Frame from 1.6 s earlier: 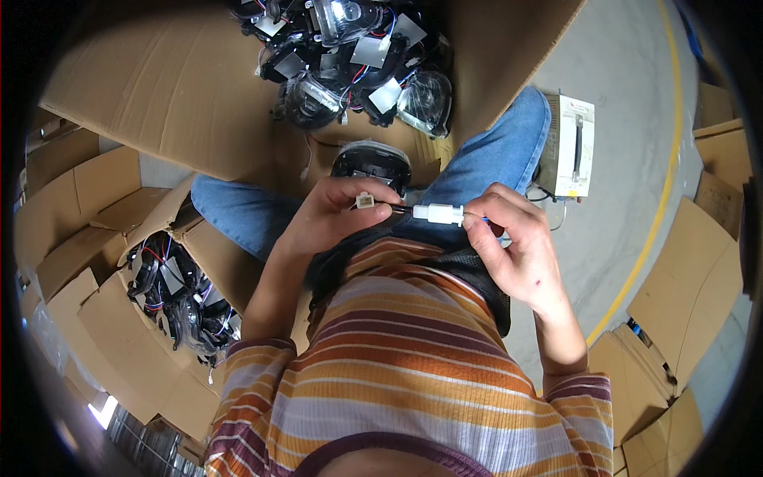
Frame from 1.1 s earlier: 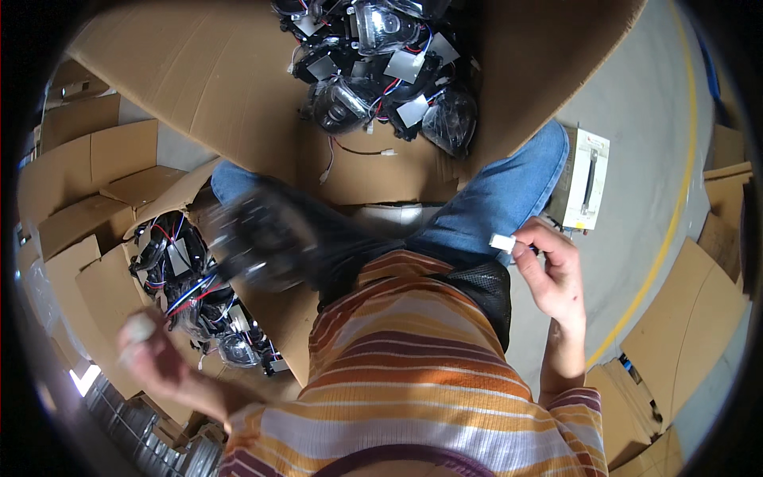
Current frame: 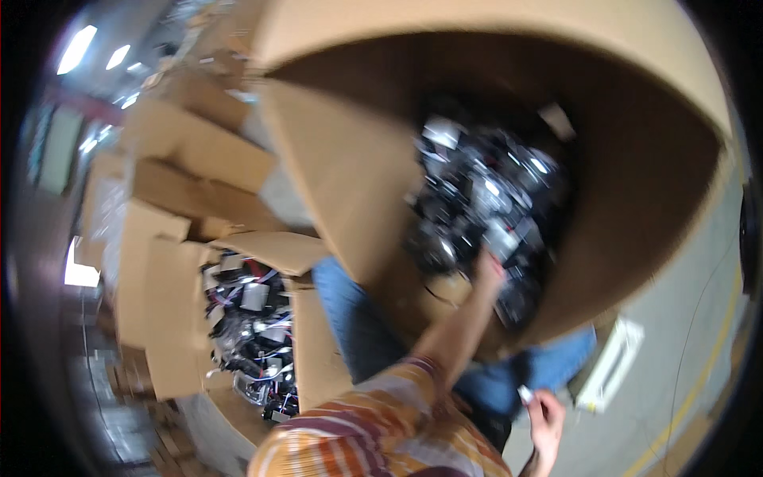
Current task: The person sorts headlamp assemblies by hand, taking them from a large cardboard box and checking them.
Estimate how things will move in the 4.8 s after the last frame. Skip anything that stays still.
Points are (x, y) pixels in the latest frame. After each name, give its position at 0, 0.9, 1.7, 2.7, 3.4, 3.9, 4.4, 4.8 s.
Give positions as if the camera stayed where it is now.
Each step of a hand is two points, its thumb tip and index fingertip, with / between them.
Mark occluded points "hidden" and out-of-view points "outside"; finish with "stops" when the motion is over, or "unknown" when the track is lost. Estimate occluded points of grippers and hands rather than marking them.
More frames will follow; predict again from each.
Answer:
white test connector with wires: (526, 395) (521, 406) (503, 416) (496, 384) (518, 420) (505, 415) (514, 407) (511, 408)
black headlamp assembly with clear lens: (501, 242) (467, 351) (459, 335) (460, 327) (466, 341) (461, 334) (453, 334) (222, 298)
left hand: (493, 244)/(496, 250) (482, 303)/(495, 293) (466, 376)/(480, 369) (472, 367)/(494, 356) (454, 374)/(465, 371) (451, 377)/(458, 376) (435, 362)/(441, 361) (153, 318)/(157, 311)
right hand: (531, 403)/(528, 403) (526, 413)/(522, 412) (508, 421)/(506, 419) (503, 395)/(500, 393) (522, 427)/(526, 419) (513, 421)/(515, 418) (524, 413)/(524, 414) (521, 414)/(523, 413)

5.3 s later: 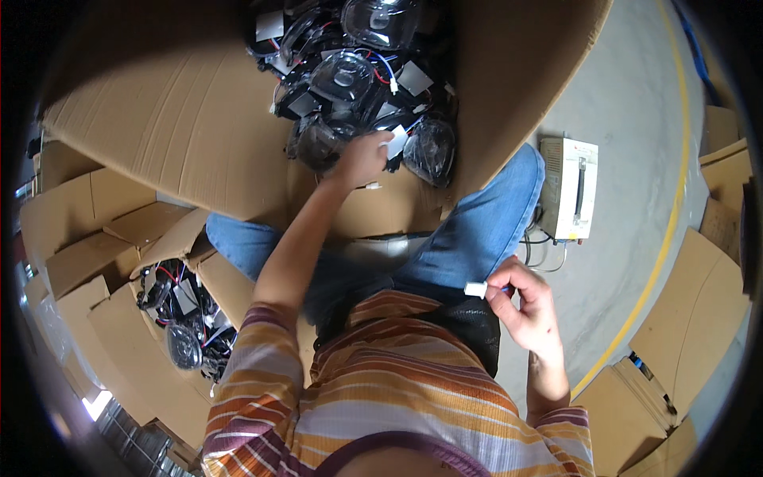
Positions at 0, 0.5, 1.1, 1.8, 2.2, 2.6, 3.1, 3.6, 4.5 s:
white test connector with wires: (476, 290) (482, 268) (452, 280) (429, 313) (421, 316) (413, 308) (420, 295) (414, 266) (432, 305)
black headlamp assembly with clear lens: (430, 151) (430, 155) (340, 146) (347, 227) (343, 226) (334, 231) (360, 227) (356, 210) (381, 230)
left hand: (381, 150)/(388, 139) (413, 146)/(412, 152) (350, 170)/(345, 164) (349, 220)/(345, 210) (347, 234)/(350, 226) (354, 263)/(359, 263) (369, 276)/(388, 253) (376, 267)/(391, 242) (357, 288)/(369, 278)
right hand: (491, 292)/(492, 291) (496, 272)/(494, 268) (468, 284)/(467, 278) (446, 315)/(446, 309) (440, 317)/(436, 313) (431, 312)/(430, 306) (438, 305)/(437, 299) (430, 273)/(436, 271) (447, 305)/(445, 300)

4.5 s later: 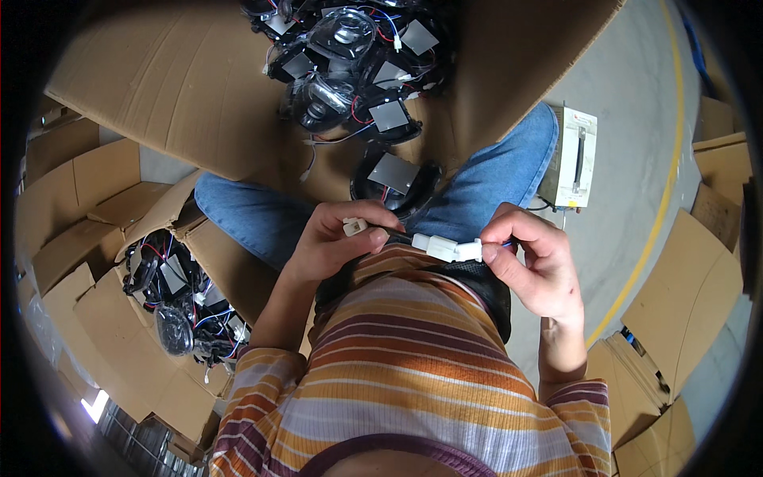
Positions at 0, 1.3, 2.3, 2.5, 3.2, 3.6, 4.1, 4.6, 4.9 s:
white test connector with wires: (470, 252) (493, 220) (470, 212) (458, 217) (424, 266) (431, 238) (478, 273) (470, 280) (452, 289)
black headlamp assembly with clear lens: (395, 180) (142, 329) stops
black headlamp assembly with clear lens: (389, 118) (389, 118) (380, 115) (341, 107) (339, 176) (339, 182) (360, 200) (361, 198) (374, 209)
left hand: (379, 238)/(394, 225) (318, 194)/(321, 202) (373, 108)/(374, 108) (368, 100)/(371, 91) (396, 221)/(405, 176) (394, 228)/(416, 176) (398, 254)/(428, 225) (390, 257)/(401, 255) (373, 293)/(377, 295)
right hand: (486, 251)/(485, 245) (506, 223)/(507, 224) (485, 214)/(485, 211) (474, 219)/(474, 216) (447, 269)/(447, 263) (450, 248)/(456, 243) (496, 271)/(497, 266) (489, 276)/(489, 271) (476, 284)/(472, 277)

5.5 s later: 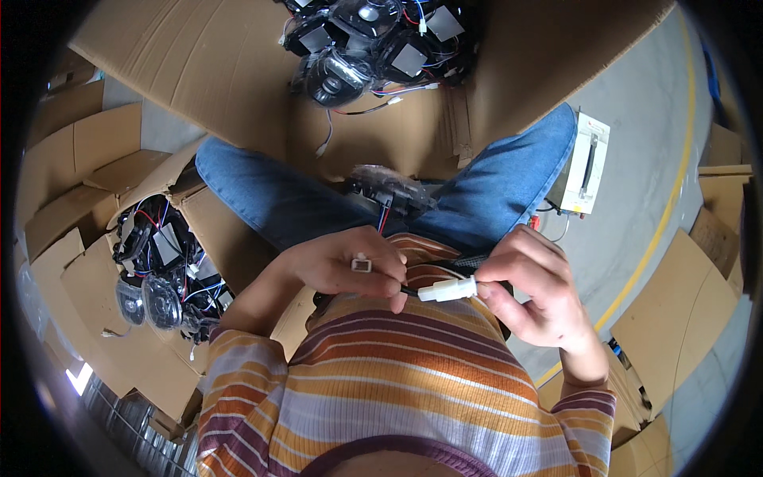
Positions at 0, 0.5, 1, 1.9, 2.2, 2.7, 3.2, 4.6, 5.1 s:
white test connector with wires: (465, 287) (479, 247) (481, 256) (458, 245) (451, 249) (440, 245) (439, 239) (492, 230) (484, 240)
black headlamp assembly with clear lens: (389, 193) (128, 280) (129, 261) stops
black headlamp assembly with clear lens: (336, 78) (336, 78) (336, 78) (342, 80) (343, 84) (341, 85) (380, 197) (372, 136) (385, 173)
left hand: (394, 295)/(395, 304) (121, 348)/(126, 343) (333, 141)/(339, 132) (340, 134)/(338, 134) (346, 139)/(345, 139) (363, 141)/(362, 136) (389, 155)/(409, 153) (395, 196)/(410, 178) (372, 228)/(388, 231)
right hand: (483, 288)/(490, 280) (501, 246)/(501, 242) (500, 256)/(500, 253) (475, 246)/(475, 243) (468, 251)/(468, 246) (458, 246)/(456, 242) (456, 240)/(453, 234) (509, 234)/(509, 234) (501, 242)/(501, 232)

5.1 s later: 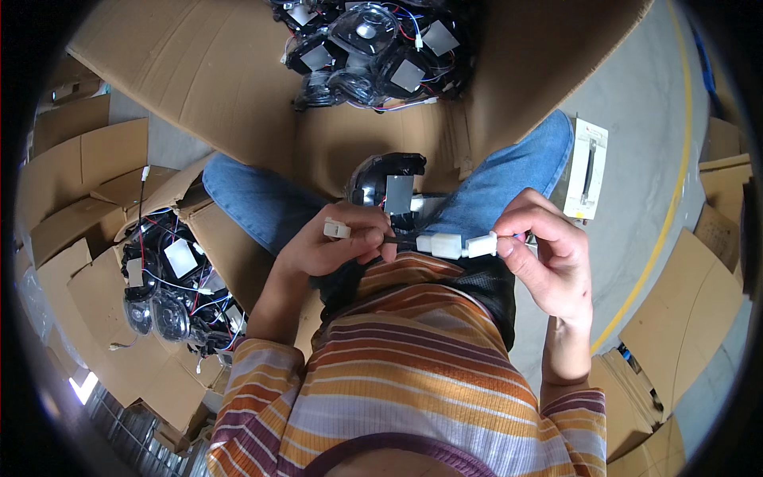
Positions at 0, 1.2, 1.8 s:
white test connector with wires: (480, 246) (492, 213) (480, 216)
black headlamp assembly with clear lens: (387, 187) (176, 329) (178, 319)
left hand: (375, 238)/(390, 241) (131, 384)/(130, 375) (220, 169)/(215, 164)
right hand: (498, 247)/(496, 237) (504, 216)/(507, 218) (492, 217)/(493, 221)

